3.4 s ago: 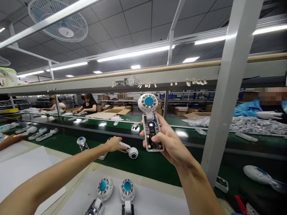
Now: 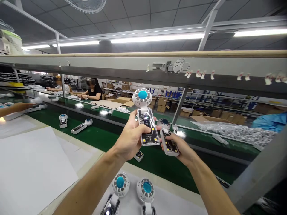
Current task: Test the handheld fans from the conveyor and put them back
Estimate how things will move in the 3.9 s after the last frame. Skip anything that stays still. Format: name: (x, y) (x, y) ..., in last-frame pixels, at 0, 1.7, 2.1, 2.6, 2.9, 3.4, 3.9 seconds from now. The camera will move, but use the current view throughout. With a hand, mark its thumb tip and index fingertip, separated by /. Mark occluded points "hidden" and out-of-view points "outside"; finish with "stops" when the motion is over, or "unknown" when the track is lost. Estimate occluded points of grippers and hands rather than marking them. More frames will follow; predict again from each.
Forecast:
white handheld fan with blue center: (146, 118) (128, 125) (145, 151) (77, 124) stops
white handheld fan with blue center: (168, 140) (231, 129) (262, 132) (265, 134) (271, 133) (275, 135) (261, 135)
white handheld fan with blue center: hidden (215, 173) (215, 173) (198, 170) (212, 166) (142, 157) (206, 149)
left hand: (152, 128)/(146, 111) (160, 124)/(151, 124) (140, 140)/(137, 139) (166, 174)/(171, 163) (161, 154)/(163, 146) (120, 151)/(119, 145) (139, 133)/(137, 133)
right hand: (164, 137)/(163, 134) (218, 139)/(213, 111) (236, 142)/(223, 110) (236, 142)/(223, 111) (237, 141)/(225, 110) (238, 146)/(221, 110) (232, 141)/(218, 111)

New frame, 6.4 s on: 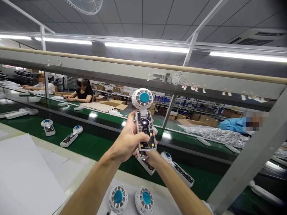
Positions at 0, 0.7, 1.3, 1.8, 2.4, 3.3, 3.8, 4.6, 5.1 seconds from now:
white handheld fan with blue center: (144, 122) (177, 132) (176, 131) (163, 151) (138, 137) (120, 151) stops
white handheld fan with blue center: hidden (180, 138) (185, 139) (191, 138) (204, 139) (204, 143) (210, 143) (171, 152) (160, 155)
white handheld fan with blue center: (177, 168) (177, 168) (177, 168) (177, 168) (177, 168) (127, 152) (135, 138) (152, 131) (154, 131)
left hand: (153, 136)/(144, 113) (161, 139)/(153, 121) (162, 138)/(148, 117) (148, 126)/(142, 124) (139, 132)/(134, 129) (131, 150)/(126, 147) (135, 137)/(135, 138) (153, 136)/(145, 116) (154, 136)/(145, 115)

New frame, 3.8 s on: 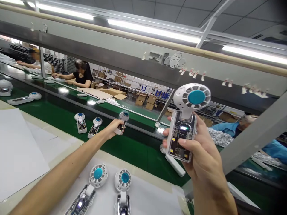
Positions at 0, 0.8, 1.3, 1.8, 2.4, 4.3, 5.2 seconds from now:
white handheld fan with blue center: (186, 122) (149, 136) (140, 139) (134, 144) (120, 140) stops
white handheld fan with blue center: (122, 122) (127, 106) (127, 104) (127, 104) (123, 102) (118, 107) (124, 140)
white handheld fan with blue center: (174, 162) (174, 162) hidden hidden (129, 140) hidden hidden
white handheld fan with blue center: hidden (173, 166) (173, 166) (173, 166) (173, 166) (173, 166) (125, 141)
left hand: (125, 123)/(126, 125) (136, 118)/(133, 98) (137, 118)/(133, 97) (137, 119)/(134, 96) (136, 118)/(132, 97) (123, 107)/(115, 106) (133, 147)/(142, 142)

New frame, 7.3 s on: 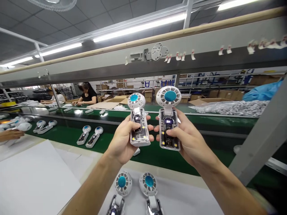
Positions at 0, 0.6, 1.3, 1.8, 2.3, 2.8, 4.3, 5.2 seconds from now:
white handheld fan with blue center: hidden hidden hidden (167, 132) (164, 134) (138, 148) (107, 137) (107, 137)
white handheld fan with blue center: (139, 119) (139, 116) (137, 116) (64, 132) (80, 130) (102, 124) (90, 137) (90, 137)
white handheld fan with blue center: (136, 152) (136, 152) (136, 152) (136, 152) (136, 152) (136, 152) (88, 128) (138, 118)
white handheld fan with blue center: (270, 162) (270, 162) (270, 162) (270, 162) (270, 162) (270, 162) (168, 142) (167, 123)
left hand: (142, 125)/(145, 115) (146, 128)/(140, 112) (145, 128)/(136, 108) (97, 116)/(92, 122) (116, 114)/(112, 119) (121, 112)/(120, 119) (91, 111)/(94, 111) (145, 129)/(139, 111)

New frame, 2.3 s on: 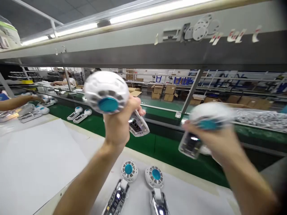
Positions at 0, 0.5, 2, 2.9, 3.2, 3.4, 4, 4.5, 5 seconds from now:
white handheld fan with blue center: (201, 130) (157, 141) (127, 124) stops
white handheld fan with blue center: hidden (122, 108) (112, 120) stops
white handheld fan with blue center: (156, 144) (156, 144) (101, 113) (158, 109) (161, 109) stops
white handheld fan with blue center: outside outside (178, 141) (187, 120) (195, 118) (194, 119) (197, 119) (198, 120) (198, 121)
left hand: (141, 99)/(136, 105) (139, 101)/(136, 108) (103, 97)/(106, 97) (171, 122)/(162, 102) (173, 124)/(161, 99) (174, 124)/(160, 96) (177, 125)/(163, 97) (174, 124)/(161, 98) (176, 124)/(165, 101)
right hand: (181, 124)/(184, 119) (154, 121)/(151, 124) (175, 138)/(175, 141) (191, 130)/(188, 105) (197, 130)/(202, 101) (196, 131)/(202, 101) (199, 132)/(204, 101) (201, 132)/(203, 102) (202, 133)/(198, 104)

